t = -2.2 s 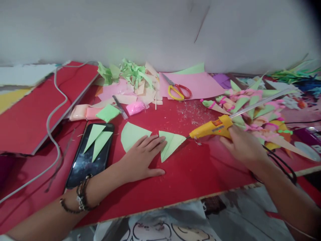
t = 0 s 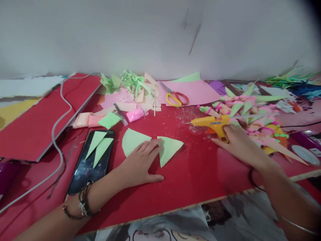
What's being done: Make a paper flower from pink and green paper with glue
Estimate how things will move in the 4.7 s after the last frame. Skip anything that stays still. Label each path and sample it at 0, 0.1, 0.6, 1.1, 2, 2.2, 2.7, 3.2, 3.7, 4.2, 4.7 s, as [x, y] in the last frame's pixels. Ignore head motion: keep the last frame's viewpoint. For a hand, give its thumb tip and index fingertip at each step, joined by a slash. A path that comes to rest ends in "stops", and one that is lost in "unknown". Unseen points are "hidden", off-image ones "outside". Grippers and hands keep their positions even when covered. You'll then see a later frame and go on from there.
left hand: [164, 179]/[164, 149] [163, 178]/[164, 149] [163, 181]/[167, 148] [161, 180]/[165, 139] [162, 173]/[164, 141] [152, 155]/[164, 144] [144, 147]/[162, 143] [150, 146]/[162, 144] [152, 146]/[162, 144] [150, 145]/[162, 144] [148, 146]/[161, 144]
right hand: [213, 138]/[220, 135] [220, 141]/[225, 135] [185, 157]/[176, 142] [173, 146]/[175, 144] [171, 150]/[167, 149] [172, 147]/[165, 146] [173, 151]/[165, 150] [172, 162]/[162, 161] [171, 167]/[156, 166] [171, 164]/[170, 167] [179, 149]/[181, 151]

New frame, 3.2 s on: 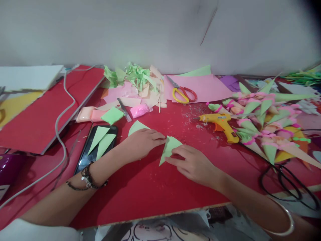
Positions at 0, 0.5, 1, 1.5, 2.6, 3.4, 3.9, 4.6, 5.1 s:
yellow hot glue gun: [220, 120] [220, 120] [220, 120] [220, 120] [215, 110] [217, 112] stops
left hand: [154, 144]/[166, 143] [155, 144]/[166, 143] [153, 143]/[166, 142] [152, 144]/[165, 142] [143, 139]/[154, 134] [115, 138]/[110, 117] [171, 163]/[167, 138] [167, 157]/[166, 137] [164, 152]/[161, 132]
right hand: [176, 162]/[166, 160] [174, 167]/[159, 165] [175, 165]/[174, 167] [185, 149]/[187, 152] [215, 119]/[219, 112] [213, 122]/[215, 118] [215, 122]/[222, 125] [190, 153]/[180, 133] [171, 158]/[161, 139]

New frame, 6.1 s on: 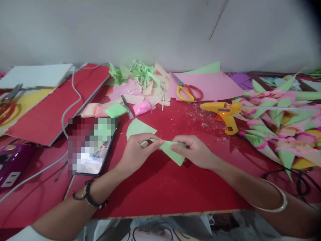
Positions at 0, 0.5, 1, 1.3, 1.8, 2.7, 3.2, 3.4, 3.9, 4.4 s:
green paper cone: [174, 151] [173, 149] [175, 144] [178, 139] [177, 139] [177, 140] [179, 138] [177, 145] [178, 148] [178, 148]
left hand: [162, 141]/[161, 146] [158, 136]/[156, 145] [150, 135]/[148, 118] [158, 141]/[157, 137] [151, 136]/[150, 152] [144, 126]/[148, 143] [152, 134]/[154, 122] [161, 143]/[161, 133] [161, 143]/[155, 150] [155, 137]/[149, 146]
right hand: [170, 147]/[173, 153] [171, 147]/[175, 153] [174, 141]/[178, 148] [176, 136]/[180, 143] [177, 137]/[181, 144] [176, 137]/[179, 143] [178, 136]/[177, 139] [175, 144]/[174, 146] [175, 146]/[177, 150] [177, 144]/[181, 149]

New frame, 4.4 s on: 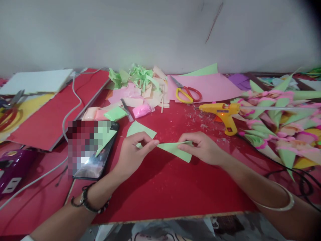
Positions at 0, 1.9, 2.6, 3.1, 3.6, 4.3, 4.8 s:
green paper cone: [178, 150] [151, 130] [135, 118] [127, 104] [142, 112] [142, 110] [150, 121]
scissors with red and yellow handles: [184, 91] [178, 87] [209, 88] [191, 136] [189, 141] [191, 140] [192, 139]
left hand: [155, 140]/[149, 149] [150, 136]/[152, 145] [141, 128]/[142, 137] [133, 112]/[130, 129] [145, 118]/[140, 132] [146, 117]/[134, 130] [151, 127]/[145, 141]
right hand: [177, 146]/[181, 151] [175, 89]/[178, 86] [197, 101]/[186, 109] [189, 155]/[190, 139] [186, 162]/[185, 140] [186, 154]/[191, 147] [188, 158]/[189, 146]

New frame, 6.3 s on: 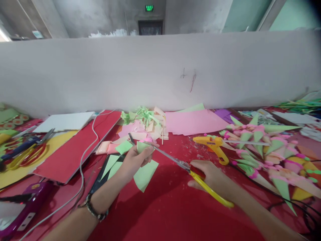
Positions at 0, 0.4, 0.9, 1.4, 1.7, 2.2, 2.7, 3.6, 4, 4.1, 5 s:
green paper cone: [144, 148] [137, 141] [130, 132] [113, 156] [113, 163] [110, 172] stops
green quarter-circle paper: [145, 174] [145, 174] [145, 174] [145, 174] [145, 174] [151, 174] [161, 191] [161, 185] [162, 185] [161, 183] [159, 178]
scissors with red and yellow handles: [189, 170] [187, 169] [188, 164] [189, 163] [189, 163] [188, 160] stops
right hand: [186, 182]/[197, 178] [185, 179]/[194, 175] [189, 169]/[196, 168] [191, 168]/[197, 168] [191, 169]/[197, 167] [193, 165]/[196, 160] [180, 203]/[170, 185] [180, 180]/[179, 184] [179, 143]/[170, 140] [170, 135]/[161, 127] [176, 188]/[175, 191]

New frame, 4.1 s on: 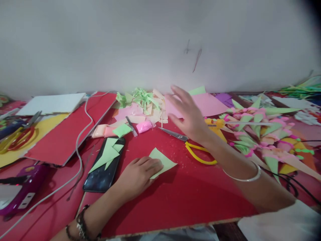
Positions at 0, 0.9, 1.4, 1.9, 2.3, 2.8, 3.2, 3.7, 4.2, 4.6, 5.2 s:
left hand: [154, 175]/[163, 168] [157, 172]/[160, 170] [154, 170]/[146, 176] [158, 174]/[155, 178] [155, 176]/[152, 180] [154, 176]/[153, 178] [155, 176]/[154, 178] [156, 177]/[159, 175] [153, 179]/[146, 186] [150, 176]/[142, 185] [147, 174]/[143, 181]
right hand: [172, 115]/[162, 106] [176, 167]/[174, 169] [173, 164]/[174, 165] [174, 167]/[175, 170] [173, 165]/[173, 168] [176, 164]/[176, 165] [175, 165]/[173, 166] [170, 170]/[171, 170] [171, 171]/[173, 173] [171, 167]/[174, 170] [171, 167]/[173, 171]

